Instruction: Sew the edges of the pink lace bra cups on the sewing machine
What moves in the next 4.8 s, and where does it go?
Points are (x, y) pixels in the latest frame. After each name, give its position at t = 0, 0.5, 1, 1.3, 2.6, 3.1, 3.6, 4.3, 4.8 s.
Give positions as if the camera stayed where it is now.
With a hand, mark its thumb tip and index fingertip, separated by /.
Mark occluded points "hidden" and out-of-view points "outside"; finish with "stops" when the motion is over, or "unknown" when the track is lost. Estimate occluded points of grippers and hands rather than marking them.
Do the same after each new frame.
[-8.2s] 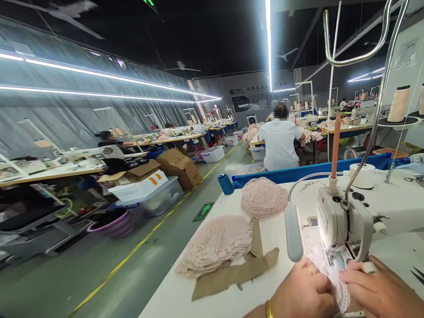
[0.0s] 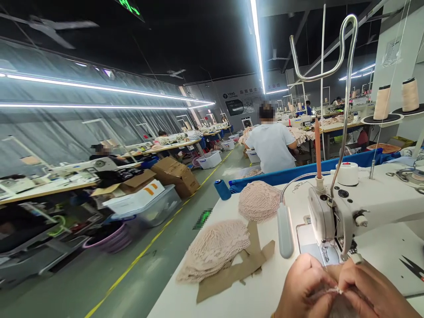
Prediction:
pink lace bra cup: (341, 302) (339, 306) (341, 307) (342, 299) (340, 286) (336, 281) (333, 268) stops
left hand: (332, 295)/(334, 293) (333, 292)/(333, 294) (339, 302)/(326, 305) (327, 276)/(327, 284) (330, 276)/(327, 277) (335, 301)/(325, 281) (318, 283)/(321, 272) unknown

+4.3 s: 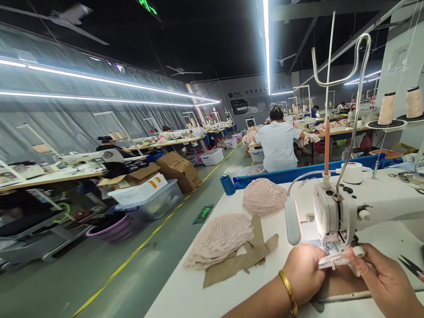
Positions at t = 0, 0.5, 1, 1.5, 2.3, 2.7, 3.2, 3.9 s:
pink lace bra cup: (335, 261) (335, 260) (335, 261) (335, 260) (335, 260) (335, 263) (333, 271) (334, 266)
right hand: (349, 257)/(345, 260) (350, 254)/(348, 262) (348, 253)/(351, 268) (347, 252)/(350, 266) (349, 250)/(349, 259) (346, 260)/(350, 276) unknown

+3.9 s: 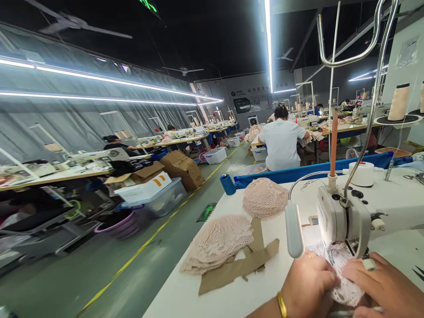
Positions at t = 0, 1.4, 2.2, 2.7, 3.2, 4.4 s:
pink lace bra cup: (341, 276) (333, 259) (325, 245) (326, 248) (348, 291) (343, 285)
left hand: (338, 293)/(340, 287) (334, 289)/(333, 291) (330, 272)/(333, 279) (333, 290)/(321, 279) (323, 285)/(325, 286) (338, 300)/(334, 294)
right hand: (353, 304)/(345, 278) (356, 287)/(346, 286) (352, 282)/(338, 272) (353, 269)/(340, 254) (365, 270)/(354, 274) (364, 292)/(343, 288)

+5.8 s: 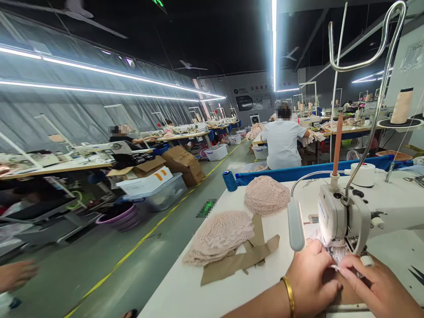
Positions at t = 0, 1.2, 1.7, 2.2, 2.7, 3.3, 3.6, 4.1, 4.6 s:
left hand: (338, 289)/(333, 272) (327, 269)/(328, 272) (330, 271)/(324, 275) (331, 270)/(329, 276) (331, 273)/(326, 277) (327, 278)/(332, 281) (327, 267)/(330, 268) (328, 267)/(334, 271) (330, 286)/(332, 292)
right hand: (346, 269)/(338, 273) (343, 259)/(340, 262) (341, 261)/(338, 266) (338, 264)/(336, 271) (340, 261)/(338, 270) (343, 296)/(339, 286) (345, 264)/(335, 262) (342, 265)/(337, 270) (345, 290)/(342, 294)

